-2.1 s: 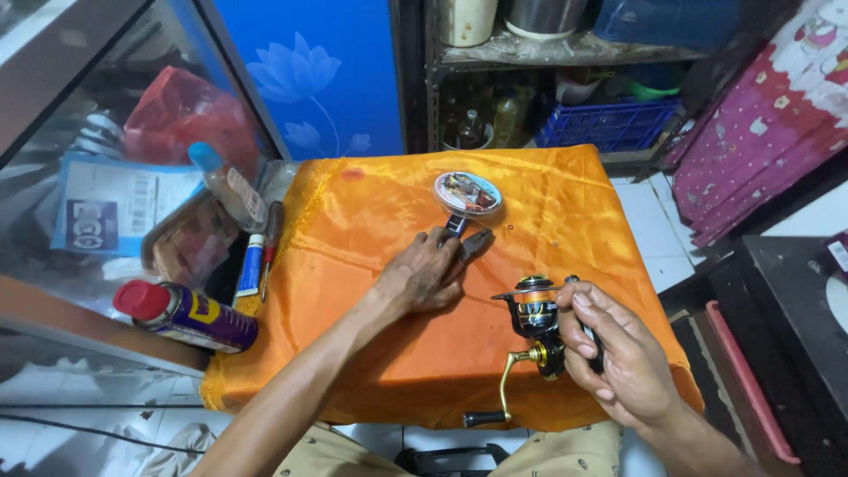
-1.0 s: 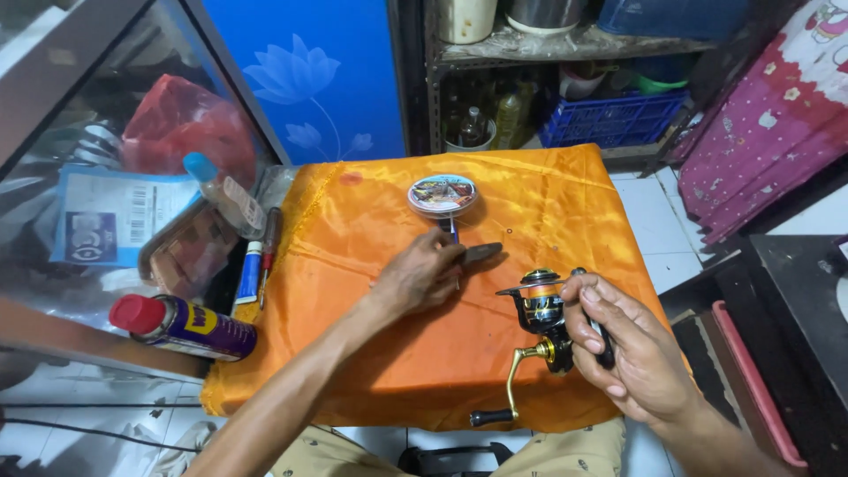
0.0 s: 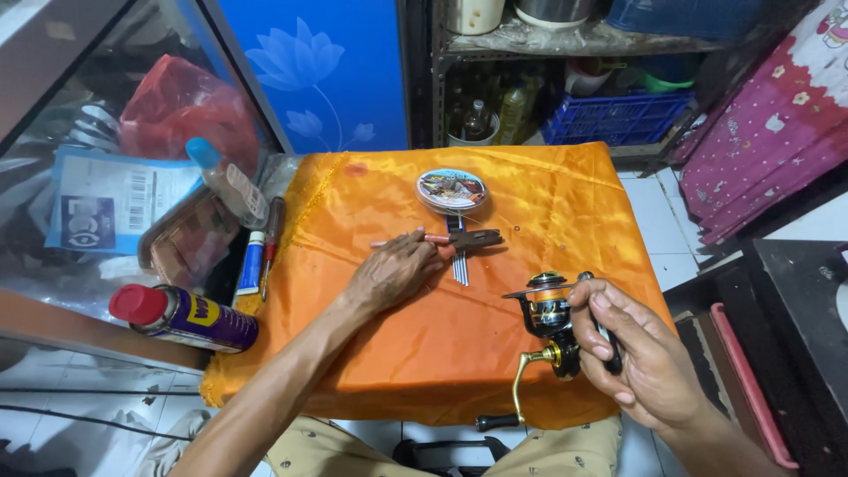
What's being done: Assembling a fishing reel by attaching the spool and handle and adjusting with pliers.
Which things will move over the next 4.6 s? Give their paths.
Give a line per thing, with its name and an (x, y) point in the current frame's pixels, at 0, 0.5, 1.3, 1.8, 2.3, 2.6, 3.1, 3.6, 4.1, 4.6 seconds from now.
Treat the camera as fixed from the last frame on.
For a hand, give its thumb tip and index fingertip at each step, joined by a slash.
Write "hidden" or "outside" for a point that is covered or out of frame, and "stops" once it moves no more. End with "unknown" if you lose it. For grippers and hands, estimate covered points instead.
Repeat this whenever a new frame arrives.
black and gold fishing reel: (551, 321) (541, 321) (558, 332) (540, 337) (508, 341) (507, 339) (514, 327) (501, 340) (515, 332) (504, 326)
red-handled pliers: (453, 241) (467, 241) stops
left hand: (442, 258)/(428, 257) (460, 267)/(454, 247) (474, 265)/(474, 236) outside/(474, 452) (502, 421)/(500, 398) (450, 348)/(445, 340) (487, 424)/(477, 418) (524, 452)/(518, 448) (461, 357)/(450, 346) (450, 356)/(442, 352)
right hand: (598, 299)/(574, 310) (592, 297)/(565, 309) (612, 314)/(582, 324) (594, 332)/(566, 344) (547, 320)/(525, 337) (540, 316)/(521, 332) (565, 300)/(543, 313) (545, 320)/(525, 336) (563, 317)/(542, 332) (550, 314)/(534, 320)

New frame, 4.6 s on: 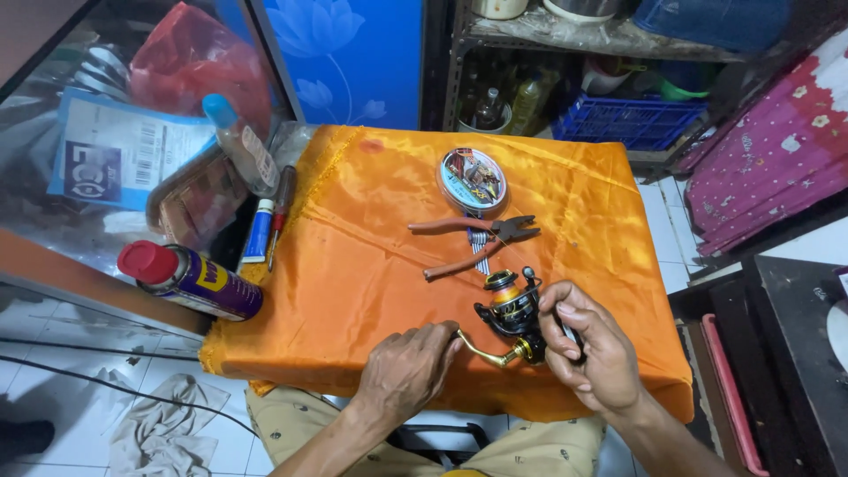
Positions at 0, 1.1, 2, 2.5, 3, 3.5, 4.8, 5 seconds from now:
black and gold fishing reel: (514, 317) (513, 316) (505, 269) (558, 275) (604, 309) (604, 318) (541, 317) (553, 335)
round fishing line spool: (473, 179) (473, 179) (473, 179) (442, 256) (439, 252) (442, 247) (489, 191) (489, 191)
red-handled pliers: (486, 236) (486, 236) (486, 236) (486, 236) (505, 206) (444, 176) (427, 163) (427, 163)
hex key set in black holder: (478, 238) (478, 238) (478, 238) (491, 232) (510, 233) hidden (446, 178) (446, 178)
left hand: (457, 342)/(448, 337) (493, 364)/(477, 343) (539, 384)/(520, 362) (482, 232)/(479, 205) (497, 257)/(514, 229) (468, 192)/(461, 171) (570, 456)/(581, 447) outside/(609, 465)
right hand: (563, 308)/(546, 314) (534, 283)/(530, 274) (521, 231)/(524, 229) (564, 222)/(569, 218) (619, 265)/(621, 266) (615, 278)/(619, 277) (554, 282)/(558, 278) (561, 298)/(564, 294)

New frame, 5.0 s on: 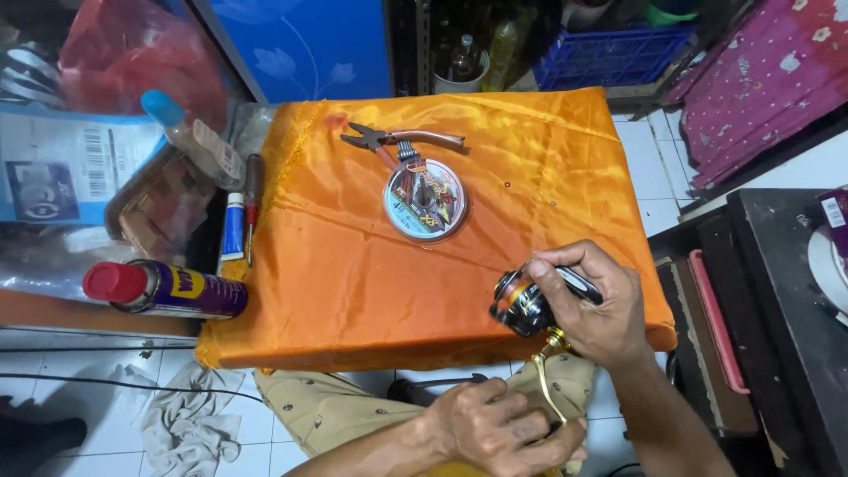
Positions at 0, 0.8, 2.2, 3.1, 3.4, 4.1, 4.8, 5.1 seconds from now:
black and gold fishing reel: (527, 306) (523, 311) (536, 274) (556, 284) (556, 285) (582, 254) stops
round fishing line spool: (425, 199) (425, 199) (447, 197) (475, 170) (470, 161) (442, 128) (451, 122) (451, 125)
red-handled pliers: (388, 142) (388, 142) (388, 142) (384, 169) (380, 188) (394, 195) (403, 180) (394, 187)
hex key set in black holder: (411, 158) (411, 158) (397, 154) (426, 171) (432, 186) (429, 161) (434, 158) (426, 175)
left hand: (593, 456)/(583, 423) (494, 436)/(501, 354) (434, 226)/(426, 155) (442, 190)/(421, 151) (439, 204)/(427, 167) (443, 178)/(407, 171) (435, 174)/(407, 165) (411, 202)/(395, 181)
right hand: (534, 269)/(538, 263) (516, 289)/(516, 282) (536, 228)/(535, 226) (565, 252)/(567, 247) (562, 257)/(563, 249) (592, 224)/(597, 220) (586, 216)/(591, 213) (587, 217)/(592, 214)

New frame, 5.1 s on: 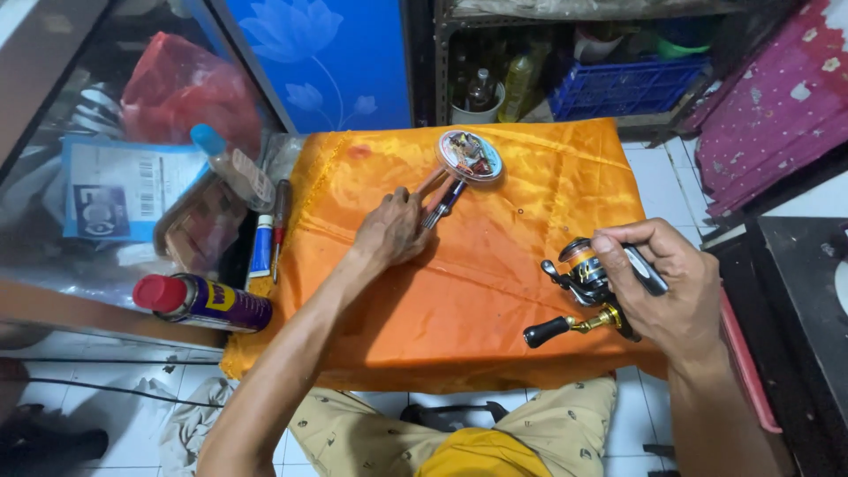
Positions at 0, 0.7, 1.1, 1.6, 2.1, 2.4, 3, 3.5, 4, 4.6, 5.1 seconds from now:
black and gold fishing reel: (592, 280) (580, 285) (576, 281) (581, 287) (580, 296) (582, 298) (578, 304) (574, 301) (548, 331) (547, 347) (525, 324)
round fishing line spool: (470, 155) (470, 155) (470, 155) (470, 155) (470, 157) (454, 152) (442, 153) stops
red-handled pliers: (413, 213) (403, 214) (393, 212) (421, 221) (431, 210) stops
left hand: (429, 227)/(414, 207) (414, 227)/(405, 221) (395, 237)/(398, 215) (433, 239)/(433, 223) (445, 223)/(448, 209) (457, 219)/(447, 219) (439, 230)/(441, 208) (436, 218)/(434, 204) (541, 444)/(533, 405) (508, 382)/(506, 364) (467, 345)/(471, 342)
right hand: (597, 244)/(602, 242) (585, 250)/(587, 248) (581, 247)/(583, 247) (586, 256)/(590, 250) (587, 263)/(590, 259) (590, 266)/(592, 263) (587, 274)/(590, 271) (585, 275)/(590, 270) (561, 316)/(567, 307) (567, 339)/(570, 327) (536, 314)/(539, 304)

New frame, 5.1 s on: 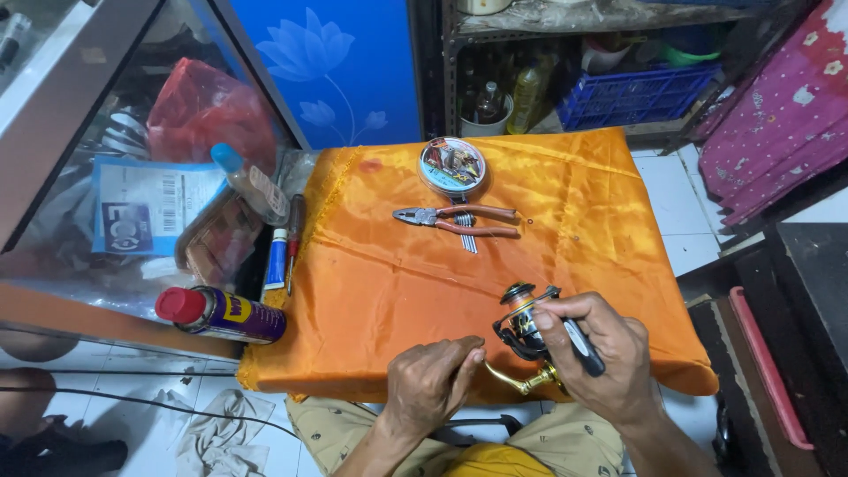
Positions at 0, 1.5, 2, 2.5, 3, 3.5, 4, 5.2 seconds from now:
black and gold fishing reel: (531, 330) (494, 325) (481, 325) (476, 325) (471, 329) (475, 331) (478, 327) (516, 371)
round fishing line spool: (452, 164) (452, 164) (453, 168) (448, 150) (433, 115) (453, 155) (448, 172) (448, 172)
left hand: (474, 351)/(478, 349) (473, 308)/(488, 296) (456, 313)/(471, 292) (453, 313)/(470, 299) (447, 316)/(473, 297) (453, 319)/(472, 297) (454, 316)/(480, 304) (505, 403)/(483, 311)
right hand: (542, 320)/(546, 311) (500, 335)/(473, 256) (469, 149)/(469, 158) (467, 128)/(463, 133) (463, 96)/(455, 91) (481, 149)/(475, 147) (478, 167)/(478, 160) (561, 398)/(557, 421)

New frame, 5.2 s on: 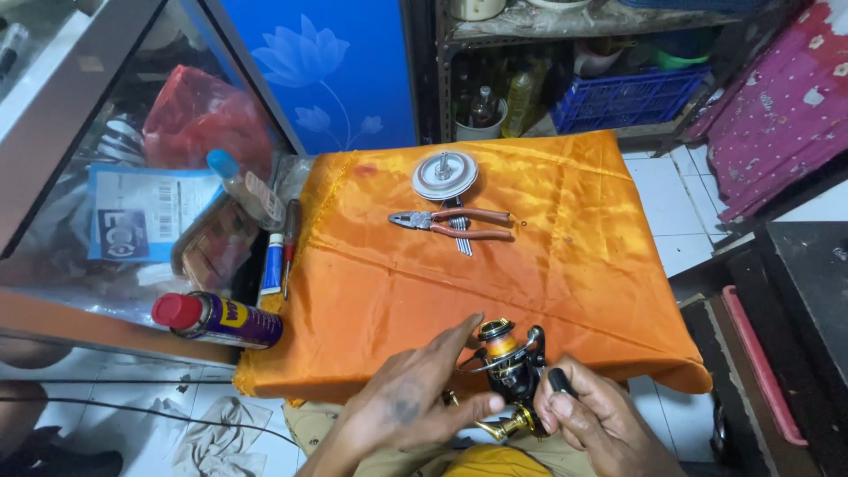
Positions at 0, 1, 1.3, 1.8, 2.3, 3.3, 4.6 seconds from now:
black and gold fishing reel: (510, 370) (404, 360) (397, 305) (411, 300) (350, 283) (436, 273) (482, 315)
left hand: (500, 401)/(478, 311) (378, 409)/(353, 352) (362, 327)/(359, 301) (363, 334)/(354, 355) (337, 335)/(319, 347) (415, 338)/(396, 365) (432, 275)/(456, 266)
right hand: (554, 395)/(551, 418) (436, 431)/(435, 431) (414, 343)/(422, 351) (424, 325)/(428, 351) (362, 270)/(367, 297) (467, 259)/(466, 290) (508, 364)/(515, 372)

